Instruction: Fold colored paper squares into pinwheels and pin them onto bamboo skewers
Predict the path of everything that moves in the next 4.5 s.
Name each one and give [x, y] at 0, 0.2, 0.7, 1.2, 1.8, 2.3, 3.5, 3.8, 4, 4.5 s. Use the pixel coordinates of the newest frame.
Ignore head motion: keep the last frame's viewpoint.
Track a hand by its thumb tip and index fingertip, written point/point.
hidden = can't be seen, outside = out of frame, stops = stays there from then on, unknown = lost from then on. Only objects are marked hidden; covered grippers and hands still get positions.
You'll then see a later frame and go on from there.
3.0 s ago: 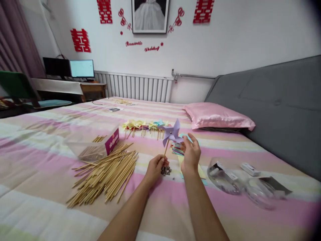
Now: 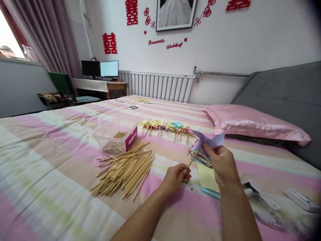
purple paper pinwheel on a skewer: [205, 143] [206, 143] [206, 143] [207, 143] [208, 143] [210, 143] [213, 143] stops
left hand: [188, 170]/[191, 174] [188, 170]/[191, 174] [189, 171]/[191, 174] [189, 174]/[192, 174] [188, 174]/[192, 174] [188, 175]/[191, 175] [178, 155]/[179, 162] [188, 166]/[185, 163] [187, 167]/[186, 165] [188, 172]/[187, 171]
right hand: [202, 143]/[204, 142] [202, 142]/[204, 142] [202, 142]/[205, 143] [203, 142]/[205, 144] [204, 142]/[206, 144] [206, 142]/[208, 143] [208, 141]/[211, 143] stops

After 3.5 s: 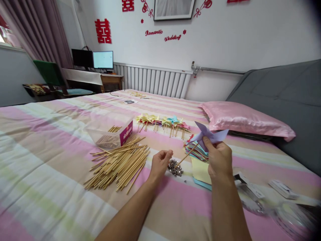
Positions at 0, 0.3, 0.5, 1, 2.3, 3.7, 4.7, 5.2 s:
purple paper pinwheel on a skewer: [207, 137] [207, 137] [207, 137] [207, 137] [206, 136] [171, 120] [172, 110] [167, 116]
left hand: [172, 149]/[173, 156] [181, 160]/[179, 157] [181, 160]/[179, 159] [182, 166]/[180, 165] [182, 166]/[181, 166] [173, 152]/[173, 153] [163, 150]/[164, 149] [160, 149]/[162, 148]
right hand: [202, 135]/[205, 138] [202, 136]/[205, 137] [202, 136]/[204, 137] [203, 135]/[204, 136] [202, 135]/[204, 138] [170, 149]/[168, 150] [169, 135]/[168, 138] [163, 124]/[165, 125]

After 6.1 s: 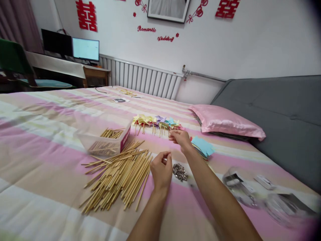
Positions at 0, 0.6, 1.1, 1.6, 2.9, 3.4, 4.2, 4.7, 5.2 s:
bamboo skewer: hidden hidden hidden hidden hidden hidden hidden [138, 155] [145, 156]
left hand: [169, 155]/[171, 153] [174, 158]/[173, 157] [143, 155]/[146, 153] [143, 160]/[142, 163] [144, 154]/[143, 156] [143, 154]/[142, 156] [142, 155]/[141, 154] [143, 152]/[141, 154] [149, 153]/[149, 153]
right hand: [170, 131]/[169, 133] [197, 160]/[193, 158] [192, 162]/[188, 160] [193, 162]/[188, 160] [192, 162]/[188, 161] [190, 163]/[186, 161] [189, 163]/[185, 162] [188, 163]/[185, 162] [186, 162]/[182, 161]

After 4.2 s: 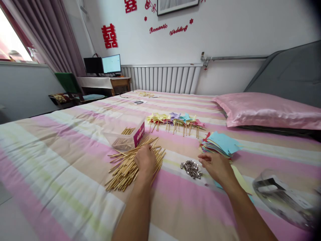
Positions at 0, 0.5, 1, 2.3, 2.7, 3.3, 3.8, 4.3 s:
bamboo skewer: hidden [148, 149] [154, 150] [175, 163] [186, 157] [174, 166] stops
yellow paper square: [239, 179] [239, 179] [239, 179] [239, 179] [239, 179] [226, 169] stops
left hand: [152, 149]/[152, 149] [152, 147]/[152, 148] [157, 148]/[158, 147] [157, 145]/[153, 139] [190, 157]/[194, 158] [178, 152]/[172, 144] [178, 148]/[170, 140] [184, 153]/[176, 146]
right hand: [201, 159]/[198, 158] [200, 159]/[198, 159] [197, 158]/[193, 157] [193, 147]/[194, 152] [191, 147]/[192, 152] [232, 179]/[224, 159] [234, 186]/[222, 164] [221, 182]/[217, 164]

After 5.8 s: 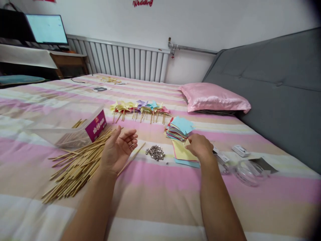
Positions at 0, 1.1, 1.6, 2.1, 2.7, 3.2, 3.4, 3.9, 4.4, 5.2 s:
yellow paper square: [184, 150] [132, 145] [133, 146] [138, 147] [136, 146] [138, 147] [139, 147] [140, 149] [138, 148] [136, 148]
left hand: [121, 126]/[135, 131] [130, 135]/[140, 131] [133, 139]/[141, 136] [139, 140]/[145, 141] [139, 138]/[145, 137] [142, 140]/[148, 140] [144, 142]/[150, 141] [148, 147]/[150, 142] [147, 145]/[146, 139] [146, 146]/[145, 138]
right hand: [189, 147]/[187, 145] [154, 146]/[144, 149] [155, 150]/[149, 146] [150, 148]/[152, 153] [149, 141]/[151, 146] [148, 144]/[152, 150] [149, 145]/[152, 150] [150, 145]/[153, 150] [148, 145]/[152, 144] [153, 137]/[153, 123]

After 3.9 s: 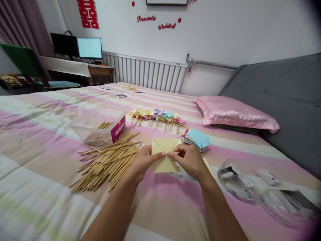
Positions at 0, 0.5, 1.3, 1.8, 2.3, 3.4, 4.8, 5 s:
yellow paper square: [166, 155] [164, 154] [163, 153] [152, 146] [155, 144] [158, 144] [164, 158] [166, 159]
left hand: [169, 154]/[169, 149] [168, 152]/[166, 146] [168, 153]/[165, 145] [153, 145]/[152, 139] [159, 145]/[156, 141] [163, 145]/[159, 137] [168, 156]/[168, 153] [169, 158]/[169, 155]
right hand: [170, 153]/[171, 158] [168, 152]/[171, 152] [174, 145]/[174, 131] [166, 162]/[159, 154] [161, 154]/[161, 156] [165, 147]/[168, 152] [167, 153]/[171, 137] [167, 154]/[172, 137]

